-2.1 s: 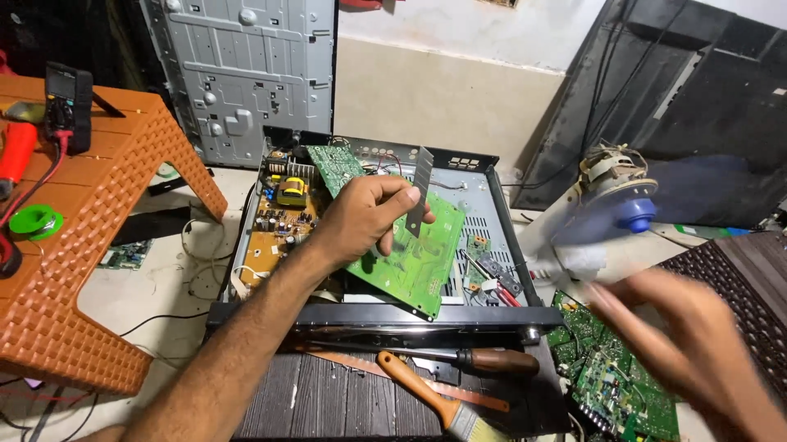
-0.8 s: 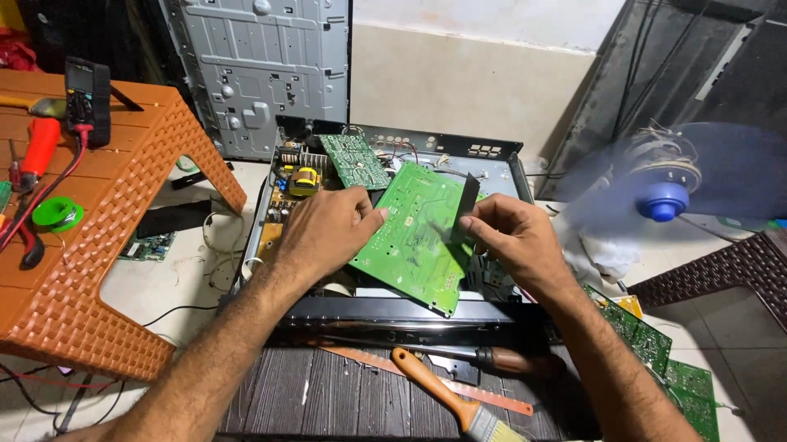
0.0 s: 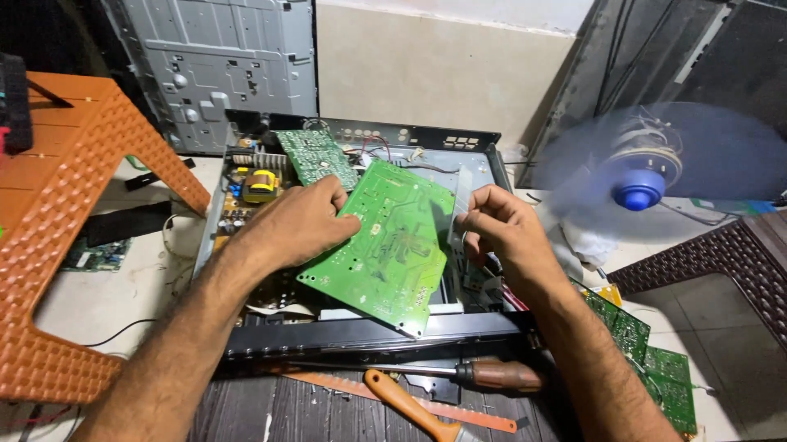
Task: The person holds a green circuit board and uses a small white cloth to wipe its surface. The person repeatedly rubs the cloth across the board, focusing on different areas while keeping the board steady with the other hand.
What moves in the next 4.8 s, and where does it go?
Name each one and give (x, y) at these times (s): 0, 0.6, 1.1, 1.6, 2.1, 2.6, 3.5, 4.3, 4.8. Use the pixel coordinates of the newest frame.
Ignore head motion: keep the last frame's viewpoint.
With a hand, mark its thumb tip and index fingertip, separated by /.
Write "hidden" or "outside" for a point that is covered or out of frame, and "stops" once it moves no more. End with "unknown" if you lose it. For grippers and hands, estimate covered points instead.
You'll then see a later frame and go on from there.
large green circuit board: (386, 243) (383, 236) (370, 250) (357, 272) (361, 275) (368, 277) (365, 293) stops
thin metal cutter blade: (461, 209) (468, 204) (473, 205) (457, 219) (483, 196) (479, 192) (456, 222) (450, 229) (451, 223)
left hand: (353, 223)/(334, 220) (350, 213)/(334, 204) (322, 207)/(341, 188) (351, 202)/(345, 198) (364, 213)/(359, 205) (364, 216)/(364, 208) (372, 221)/(378, 214) stops
right hand: (458, 217)/(462, 213) (469, 207)/(466, 204) (478, 206)/(472, 204) (459, 222)/(455, 224) (490, 198)/(483, 205) (475, 193)/(472, 180) (456, 221)/(450, 211) stops

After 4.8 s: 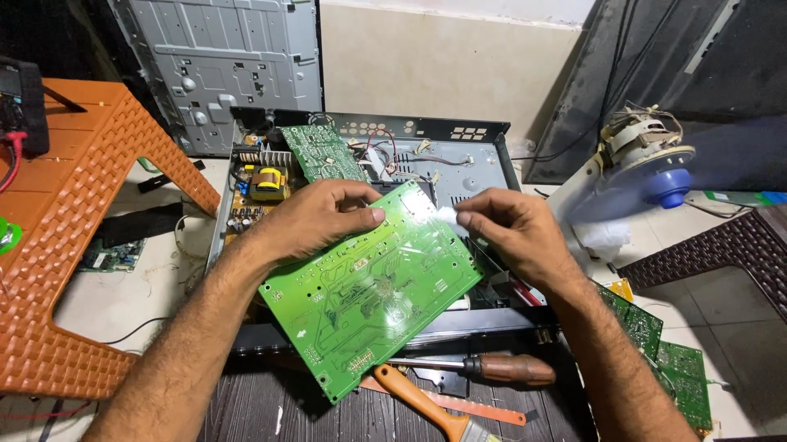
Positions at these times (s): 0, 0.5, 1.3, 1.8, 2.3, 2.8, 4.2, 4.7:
large green circuit board: (371, 287) (371, 287) (370, 286) (371, 285) (370, 285) (370, 287) (390, 161) (388, 174)
thin metal cutter blade: (456, 217) (457, 214) (451, 220) (451, 217) (453, 219) (451, 219) (519, 159) (493, 191)
left hand: (382, 218)/(387, 212) (383, 220)/(388, 213) (383, 217)/(388, 212) (381, 217)/(388, 211) (381, 216)/(387, 211) (382, 217)/(387, 212) (339, 154)/(338, 127) (336, 175)/(337, 139)
right hand: (461, 214)/(454, 203) (458, 214)/(451, 206) (455, 216)/(447, 205) (456, 216)/(448, 205) (455, 221)/(447, 210) (456, 213)/(448, 202) (538, 171)/(519, 142) (509, 185)/(504, 174)

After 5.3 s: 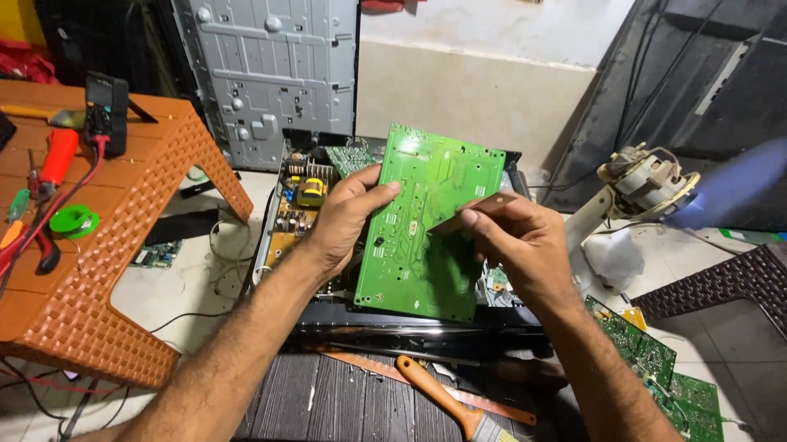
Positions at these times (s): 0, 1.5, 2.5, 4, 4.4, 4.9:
large green circuit board: (429, 223) (408, 242) stops
thin metal cutter blade: (454, 223) (460, 204) (423, 237) (417, 237) stops
left hand: (395, 188)/(405, 168) (377, 188)/(388, 180) (383, 192)/(392, 194) (387, 197)/(395, 204) stops
right hand: (467, 215)/(466, 215) (466, 213)/(458, 190) (427, 238)/(413, 219) (427, 236)/(412, 226) stops

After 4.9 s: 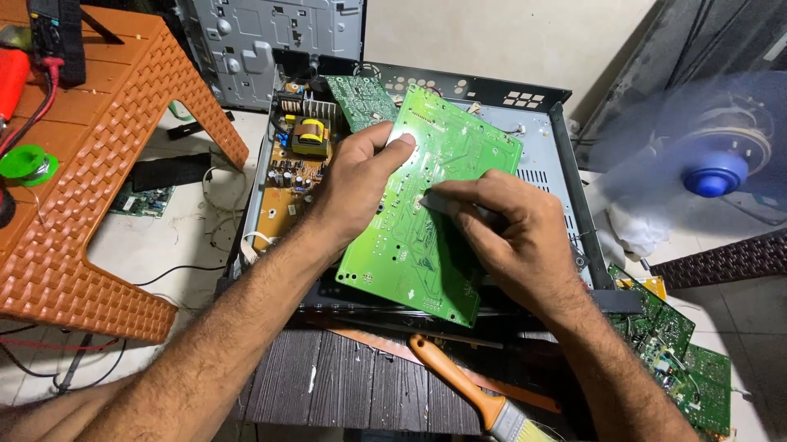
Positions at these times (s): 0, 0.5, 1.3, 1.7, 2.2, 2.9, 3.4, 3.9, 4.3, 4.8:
left hand: (406, 143)/(418, 151) (404, 146)/(416, 154) (404, 144)/(417, 149) (406, 144)/(417, 151) (411, 135)/(419, 124) (413, 134)/(419, 145) (411, 134)/(412, 137) (410, 134)/(398, 159) (411, 135)/(407, 116) (411, 133)/(400, 128)

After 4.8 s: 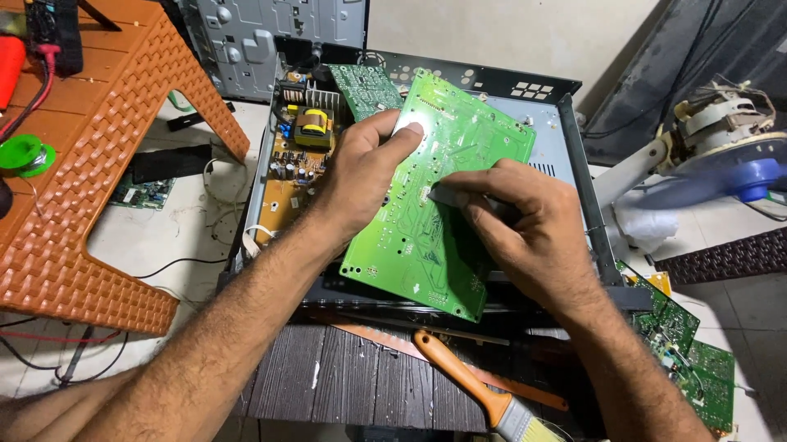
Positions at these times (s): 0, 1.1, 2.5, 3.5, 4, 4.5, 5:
left hand: (418, 124)/(406, 119) (419, 125)/(424, 147) (415, 127)/(385, 157) (416, 127)/(425, 135) (416, 126)/(384, 154) (415, 127)/(408, 156) (414, 126)/(378, 153)

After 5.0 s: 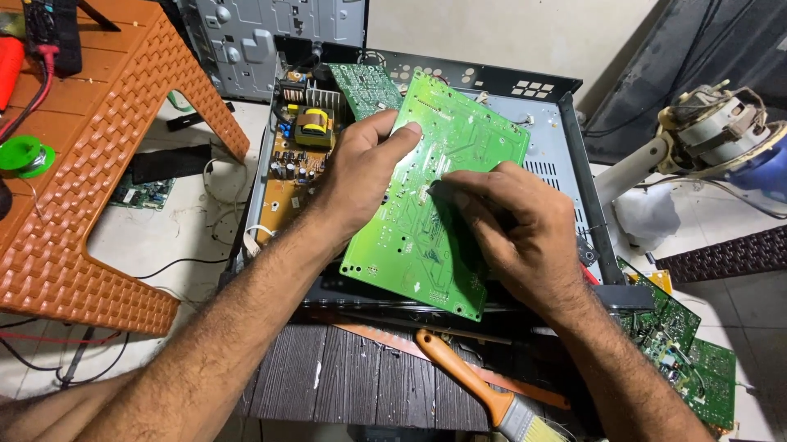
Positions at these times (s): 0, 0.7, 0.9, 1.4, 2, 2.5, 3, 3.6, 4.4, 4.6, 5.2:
left hand: (416, 124)/(380, 152) (417, 125)/(410, 139) (418, 125)/(420, 113) (417, 125)/(398, 143) (415, 128)/(416, 144) (413, 125)/(378, 156) (415, 126)/(403, 155) (413, 126)/(376, 150) (417, 121)/(411, 153) (419, 124)/(404, 155) (419, 126)/(380, 154)

